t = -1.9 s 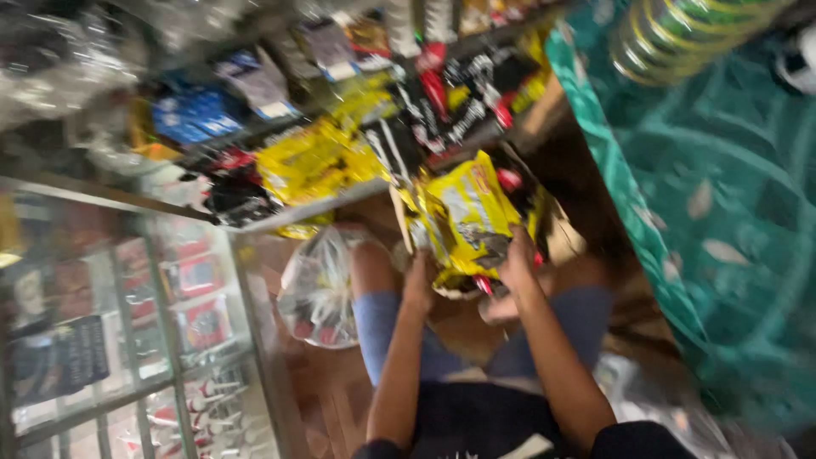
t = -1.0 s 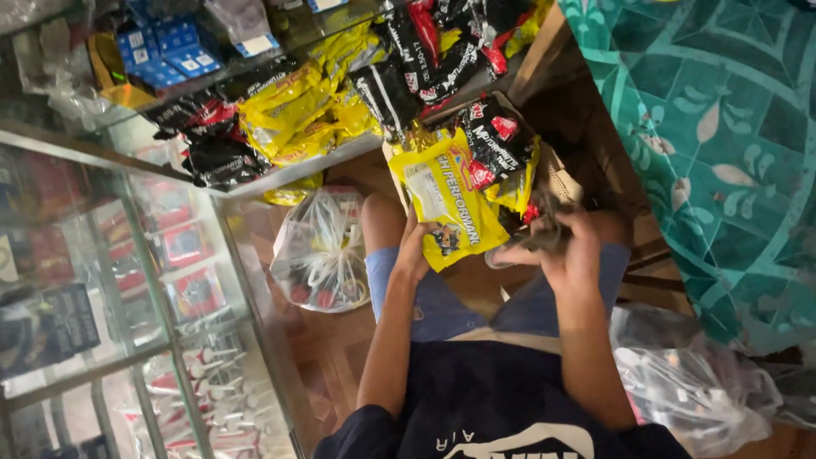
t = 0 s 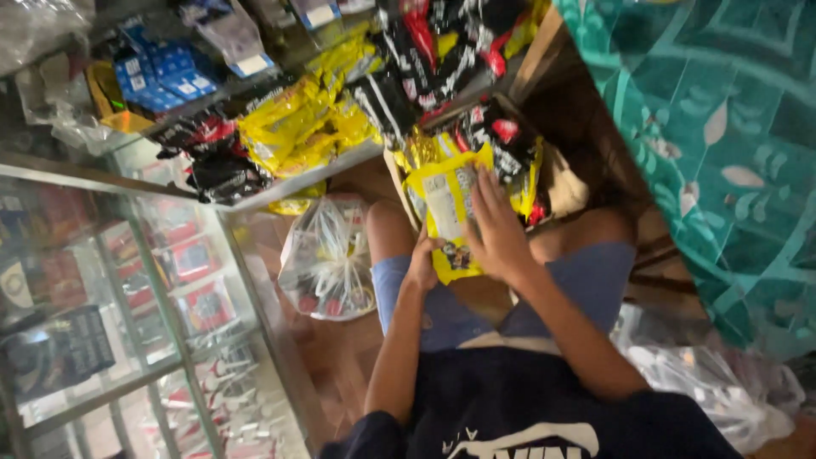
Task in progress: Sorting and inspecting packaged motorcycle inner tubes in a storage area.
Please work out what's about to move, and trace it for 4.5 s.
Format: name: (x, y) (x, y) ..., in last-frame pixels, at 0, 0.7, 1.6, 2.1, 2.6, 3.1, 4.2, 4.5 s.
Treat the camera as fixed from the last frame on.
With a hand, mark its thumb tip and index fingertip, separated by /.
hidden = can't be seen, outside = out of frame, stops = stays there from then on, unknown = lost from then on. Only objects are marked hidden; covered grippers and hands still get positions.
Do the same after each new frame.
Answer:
gray wiping cloth: (469, 185) (488, 184) (545, 163) (549, 151) (545, 191) (525, 186) (575, 161) (576, 159)
right hand: (466, 227)/(473, 185) (495, 208)/(502, 203) (555, 175)/(570, 169) (554, 193)/(563, 174) (548, 196)/(562, 187) (534, 203)/(546, 189) (605, 146)/(616, 148) (608, 141)/(615, 142)

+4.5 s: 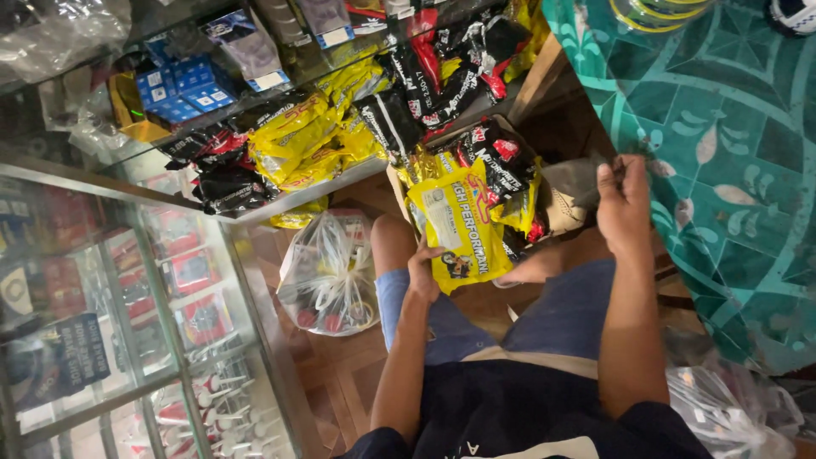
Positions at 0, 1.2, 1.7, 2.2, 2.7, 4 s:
yellow inner tube packet: (458, 227) (464, 226) (445, 220) (456, 232) (459, 235) (467, 245)
gray wiping cloth: (571, 181) (439, 233) (482, 233) (493, 227) (455, 229) (453, 206)
left hand: (438, 251)/(439, 220) (417, 247)/(444, 232) (433, 238)/(430, 216) (443, 245)/(446, 224) (459, 253)/(455, 224) (454, 258)/(447, 227)
right hand: (600, 165)/(607, 166) (431, 310)/(439, 255) (462, 283)/(475, 237) (471, 277)/(491, 225) (449, 261)/(459, 219) (443, 259)/(440, 214)

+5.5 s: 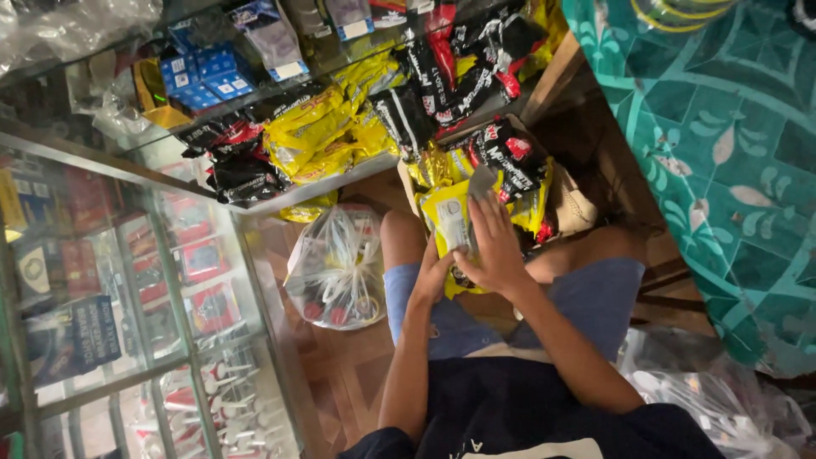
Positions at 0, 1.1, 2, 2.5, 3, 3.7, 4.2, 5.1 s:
yellow inner tube packet: (459, 229) (464, 245) (459, 235) (454, 233) (481, 240) (483, 258) (466, 273) (435, 251)
gray wiping cloth: (482, 186) (495, 240) (440, 252) (448, 241) (528, 253) (453, 242) (485, 224) (456, 277)
left hand: (460, 249)/(452, 222) (458, 250)/(453, 229) (411, 238)/(437, 226) (428, 238)/(434, 224) (477, 241)/(441, 215) (436, 298)/(443, 245) (450, 259)/(472, 254) (405, 241)/(432, 223)
right hand: (453, 250)/(475, 198) (470, 256)/(494, 205) (441, 315)/(440, 270) (454, 294)/(460, 249) (499, 272)/(498, 253) (444, 299)/(456, 267) (466, 266)/(486, 226) (459, 336)/(471, 285)

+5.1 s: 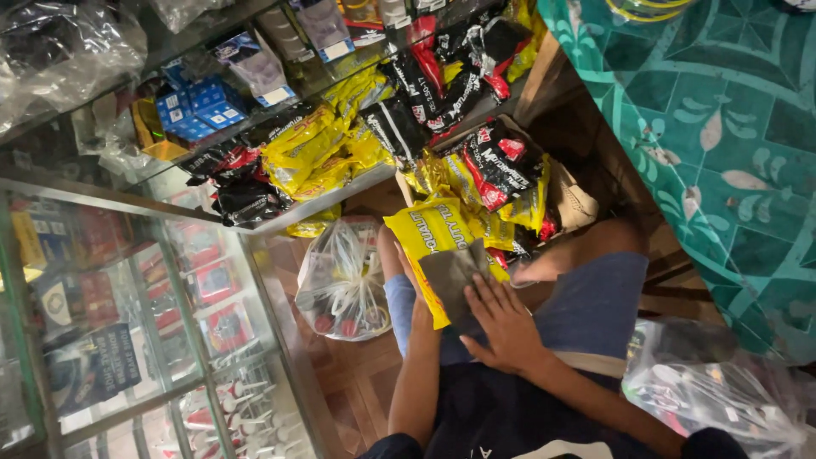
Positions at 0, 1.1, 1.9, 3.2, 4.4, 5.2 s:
yellow inner tube packet: (439, 255) (435, 258) (448, 267) (432, 262) (462, 239) (459, 269)
gray wiping cloth: (456, 280) (466, 290) (459, 272) (463, 272) (475, 266) (455, 276)
left hand: (407, 248)/(434, 228) (397, 254)/(425, 230) (432, 277)/(456, 254) (409, 260)/(433, 243) (463, 248)/(435, 219) (432, 262)/(464, 250)
right hand: (463, 339)/(472, 287) (463, 352)/(474, 297) (450, 299)/(470, 248) (452, 325)/(459, 278) (468, 301)/(475, 246) (471, 315)/(469, 266)

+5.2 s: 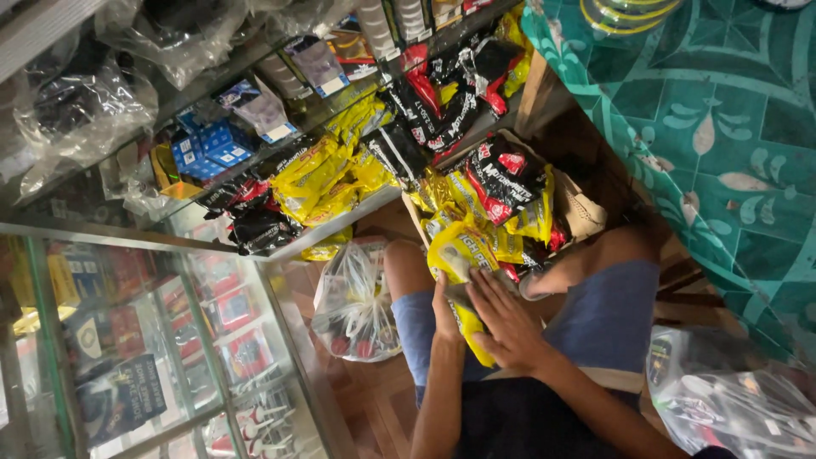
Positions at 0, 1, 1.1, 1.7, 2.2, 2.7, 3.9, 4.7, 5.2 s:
yellow inner tube packet: (464, 280) (496, 312) (496, 313) (462, 240) (451, 205) (457, 192) stops
gray wiping cloth: (459, 288) (499, 249) (490, 259) hidden hidden (471, 241) hidden (490, 241) (504, 253)
black and red inner tube packet: (504, 176) (504, 176) (504, 176) (504, 176) (504, 176) (504, 176) (482, 219) (473, 283) (479, 284)
left hand: (438, 273)/(470, 260) (482, 280)/(506, 283) (473, 281)/(494, 275) (456, 234)/(431, 237) (434, 217)/(418, 219) (435, 229)/(433, 227) (441, 241)/(471, 233) (448, 254)/(467, 248) (446, 258)/(464, 255)
right hand: (477, 327)/(473, 277) (492, 268)/(498, 233) (481, 282)/(485, 247) (476, 278)/(485, 264) (474, 212)/(478, 219) (473, 210)/(471, 217) (504, 224)/(507, 216) (492, 261)/(483, 247) (512, 254)/(502, 249)

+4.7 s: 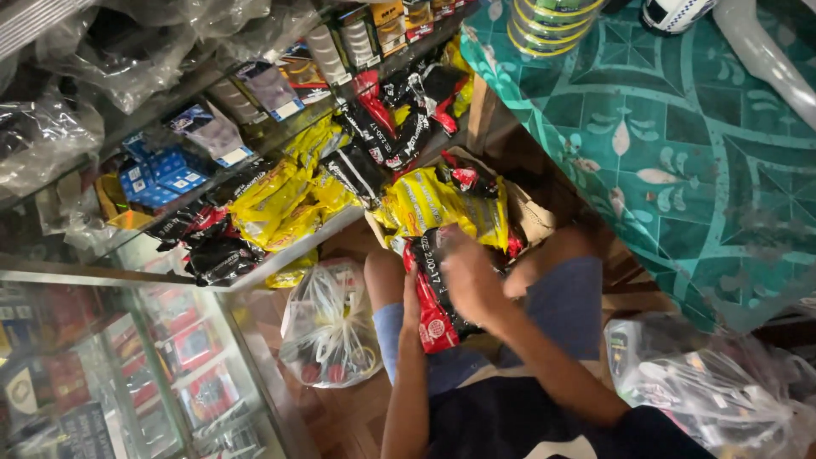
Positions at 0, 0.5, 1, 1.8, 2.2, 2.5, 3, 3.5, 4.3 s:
gray wiping cloth: (449, 245) (465, 257) (467, 271) (460, 262) (463, 259) (507, 237) (499, 262) (419, 291) (410, 304)
left hand: (413, 265)/(431, 258) (412, 270)/(429, 265) (407, 275)/(422, 268) (406, 275)/(422, 268) (408, 276)/(422, 267) (408, 275)/(422, 266) (413, 273)/(426, 265) (402, 281)/(416, 266) (385, 273)/(408, 255)
right hand: (453, 264)/(443, 251) (472, 257)/(463, 254) (471, 250)/(466, 240) (472, 250)/(454, 234) (459, 253)/(452, 227) (509, 232)/(494, 200) (507, 252)/(494, 236) (436, 322)/(426, 274) (420, 338)/(409, 302)

